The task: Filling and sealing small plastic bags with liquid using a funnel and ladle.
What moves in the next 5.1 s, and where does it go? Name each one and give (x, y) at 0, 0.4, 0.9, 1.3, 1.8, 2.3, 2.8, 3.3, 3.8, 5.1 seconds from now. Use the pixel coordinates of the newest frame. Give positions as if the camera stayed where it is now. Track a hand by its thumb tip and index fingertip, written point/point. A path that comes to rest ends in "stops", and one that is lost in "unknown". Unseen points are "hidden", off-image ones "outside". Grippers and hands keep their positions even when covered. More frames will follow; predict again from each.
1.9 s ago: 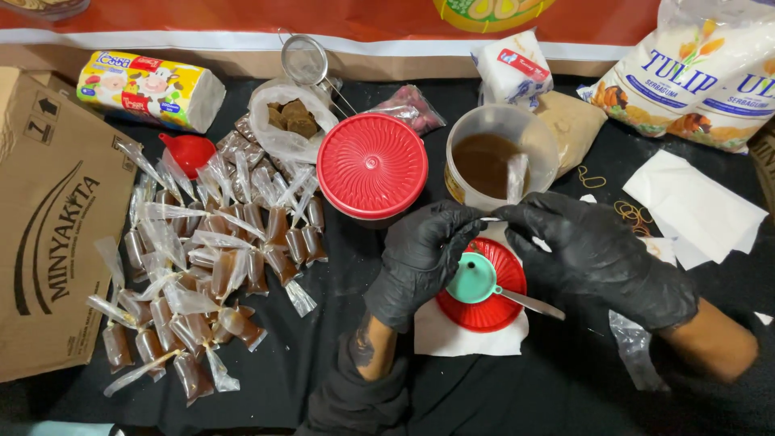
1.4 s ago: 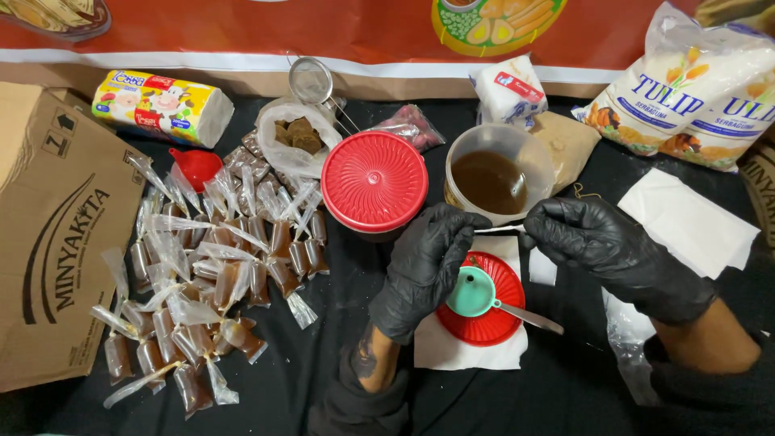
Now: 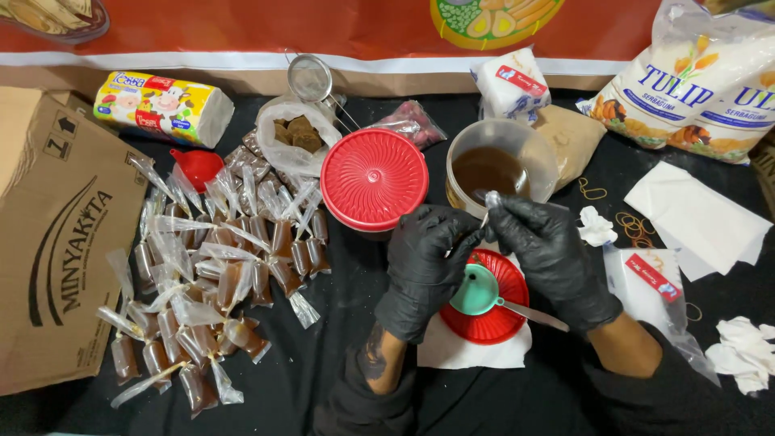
small clear bag of brown liquid: (480, 225) (468, 222) (476, 221) (468, 220) (504, 292) (497, 235) (462, 246) (486, 235) (484, 223) (482, 206)
left hand: (476, 231)/(476, 225) (462, 212)/(454, 208) (456, 217)/(467, 219) (449, 218)/(452, 211) (489, 258)/(489, 252) (490, 243)/(495, 233) (472, 237)/(477, 227) (475, 234)/(472, 223) stops
right hand: (492, 210)/(486, 218) (511, 242)/(502, 243) (513, 228)/(511, 217) (474, 274)/(467, 267) (487, 268)/(464, 261) (511, 240)/(506, 232) (515, 240)/(505, 231) (524, 241)/(550, 211) (484, 249)/(497, 225) (502, 235)/(503, 218)

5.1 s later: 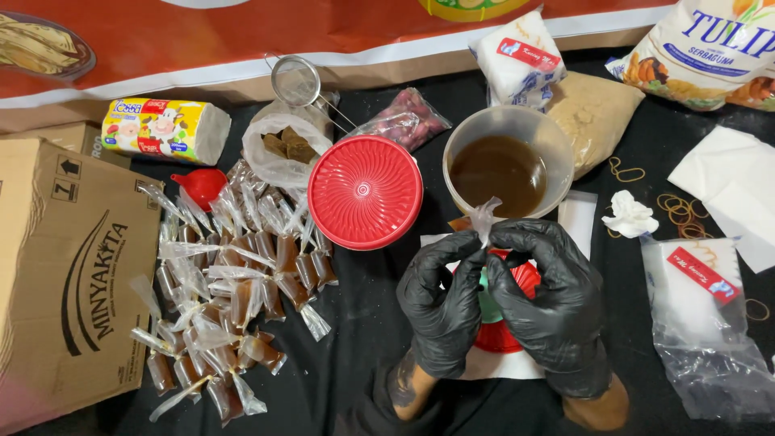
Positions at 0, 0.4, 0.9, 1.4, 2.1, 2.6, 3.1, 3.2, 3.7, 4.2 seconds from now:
small clear bag of brown liquid: (475, 224) (478, 223) (489, 228) (486, 225) (469, 227) (470, 226) (470, 228) (464, 228) (464, 231) (445, 216)
left hand: (473, 252)/(465, 242) (476, 257)/(466, 248) (482, 256)/(473, 248) (478, 236)/(459, 225) (472, 242)/(449, 217) (462, 237)/(445, 215) (465, 233)/(448, 215) (458, 233)/(440, 217) (454, 229)/(440, 218) (450, 234)/(440, 227)
right hand: (499, 256)/(499, 237) (500, 250)/(505, 247) (509, 249)/(507, 248) (490, 237)/(490, 233) (477, 243)/(484, 242) (471, 249)/(483, 248) (471, 242)/(481, 245) (466, 245)/(475, 245) (469, 246)/(473, 238) (473, 232)/(482, 229)

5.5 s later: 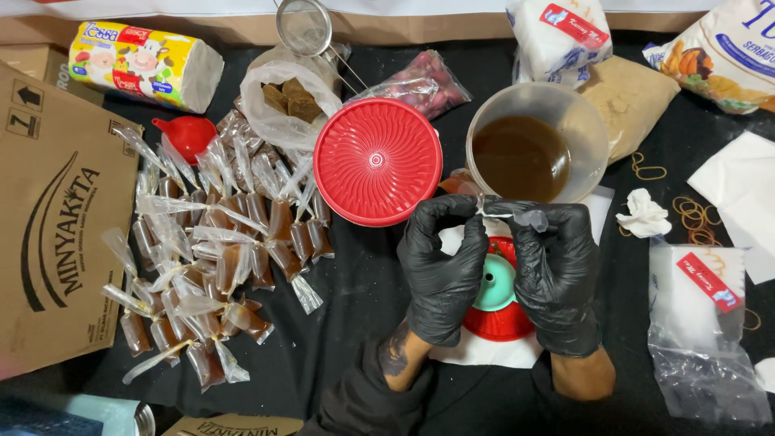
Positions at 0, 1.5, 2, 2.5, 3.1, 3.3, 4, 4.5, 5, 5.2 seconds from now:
small clear bag of brown liquid: (467, 191) (506, 262) (515, 255) (521, 248) (501, 226) (494, 225) (498, 229) (526, 223) (489, 260) (501, 267)
small crumpled white tissue: (643, 214) (643, 214) (643, 214) (643, 214) (643, 214) (643, 214) (664, 210) (545, 286) (519, 268) (543, 263)
left hand: (473, 218)/(469, 207) (530, 255)/(532, 243) (529, 253)/(544, 242) (521, 249)/(534, 242) (494, 235)/(492, 230) (488, 232)/(483, 225) (486, 239)/(487, 238) (513, 245)/(506, 244) (498, 266)/(502, 248) (513, 265)/(513, 252)
right hand: (519, 219)/(526, 217) (574, 223)/(596, 225) (582, 221)/(604, 219) (609, 214)/(611, 218) (575, 252)/(586, 231) (592, 250)/(601, 231) (670, 212)/(680, 194) (545, 264)/(567, 233) (519, 245)/(519, 231) (540, 238)/(534, 234)

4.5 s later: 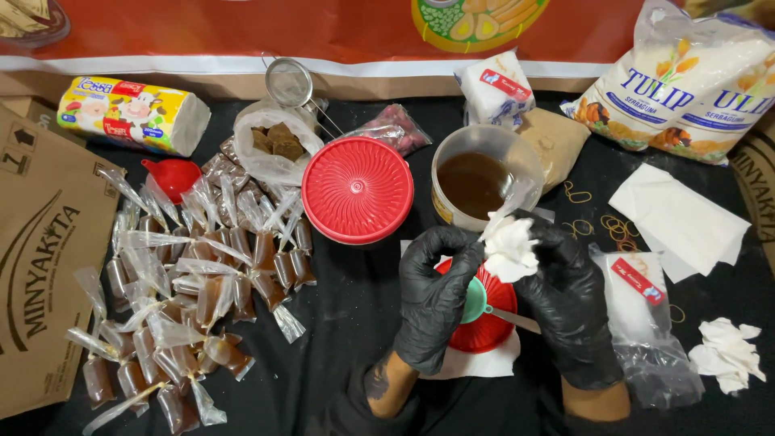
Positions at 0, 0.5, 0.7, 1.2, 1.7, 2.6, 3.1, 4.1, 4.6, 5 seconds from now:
small clear bag of brown liquid: (490, 225) (463, 261) (474, 267) (499, 291) (478, 255) (279, 234) hidden hidden hidden hidden
small empty clear plastic bag: hidden hidden hidden hidden hidden hidden hidden (605, 190) (526, 269) (508, 244)
small crumpled white tissue: (510, 247) (488, 248) (502, 246) (570, 246) (617, 216) (565, 220) (580, 221) (596, 218) stops
left hand: (482, 245)/(476, 244) (472, 261)/(473, 244) (484, 260)/(483, 247) (514, 289)/(516, 281) (469, 259)/(470, 259) (271, 235)/(268, 237) (358, 213)/(349, 193) (452, 232)/(461, 215) (514, 272)/(509, 235) (504, 255)/(494, 253)
right hand: (509, 261)/(524, 234) (487, 249)/(485, 238) (503, 242)/(498, 240) (568, 242)/(565, 230) (628, 210)/(640, 212) (575, 217)/(578, 198) (597, 212)/(584, 220) (654, 210)/(653, 209) (535, 259)/(523, 247) (511, 250)/(517, 225)

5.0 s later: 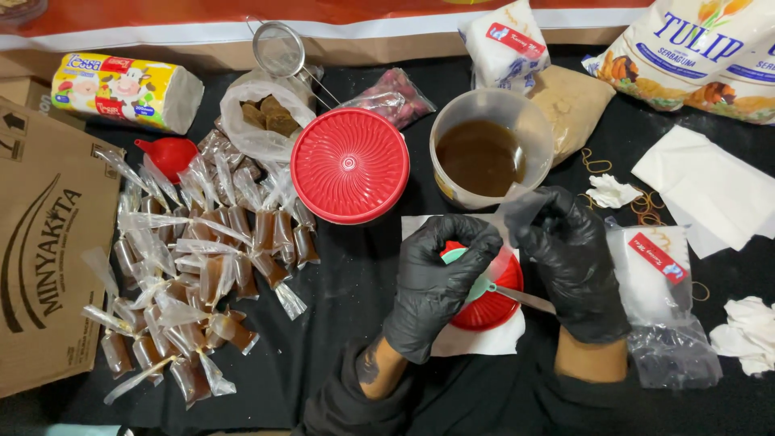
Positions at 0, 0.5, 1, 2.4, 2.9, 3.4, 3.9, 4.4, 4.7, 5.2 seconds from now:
small empty clear plastic bag: (506, 223) (505, 218) (459, 207) (468, 212) (467, 225) (470, 226) (468, 227) (457, 237) (460, 239) (463, 242)
mint green funnel: (470, 274) (470, 274) (470, 274) (462, 271) (587, 222) (618, 179) (578, 181) (526, 196) (516, 200) (513, 200)
left hand: (500, 236)/(490, 233) (503, 235)/(497, 226) (449, 212)/(447, 200) (473, 232)/(458, 214) (474, 237)/(467, 213) (477, 243)/(464, 234) (475, 242)/(461, 227) (480, 241)/(477, 217) (485, 234)/(488, 213) (487, 235)/(486, 212)
right hand: (510, 229)/(518, 201) (511, 218)/(523, 210) (500, 267)/(504, 266) (488, 280)/(488, 267) (625, 254)/(632, 242) (649, 226)/(669, 221) (624, 218)/(632, 214) (581, 229)/(578, 220) (560, 241)/(556, 226) (559, 236)/(553, 223)

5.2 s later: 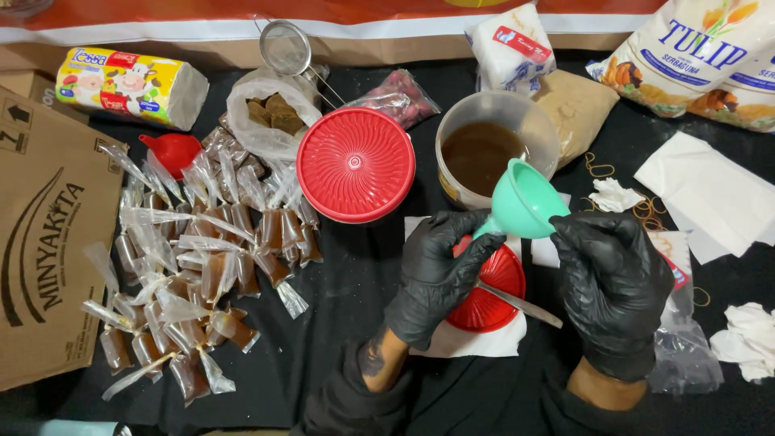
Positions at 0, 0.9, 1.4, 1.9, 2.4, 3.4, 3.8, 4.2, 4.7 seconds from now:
small empty clear plastic bag: (472, 243) (475, 244) (477, 250) (477, 265) (462, 238) (461, 217) stops
mint green funnel: (524, 202) (535, 196) (529, 199) (515, 203) (482, 165) (464, 157) (466, 166) (470, 164) (475, 161)
small metal ladle: (507, 298) (507, 298) (507, 298) (507, 298) (507, 298) (611, 165) (556, 147) (534, 163) (559, 154)
left hand: (498, 237)/(496, 214) (494, 235)/(493, 222) (495, 240)/(499, 221) (488, 240)/(495, 224) (461, 206)/(463, 194) (452, 194)/(453, 190) (457, 195)/(455, 186) (459, 196)/(453, 186) (456, 193)/(460, 195)
right hand: (570, 239)/(564, 226) (583, 229)/(579, 221) (578, 232)/(570, 222) (568, 228)/(555, 215) (537, 316)/(547, 297) (679, 195)/(668, 185) (569, 157)/(572, 148) (551, 156)/(550, 152) (607, 134)/(592, 130)

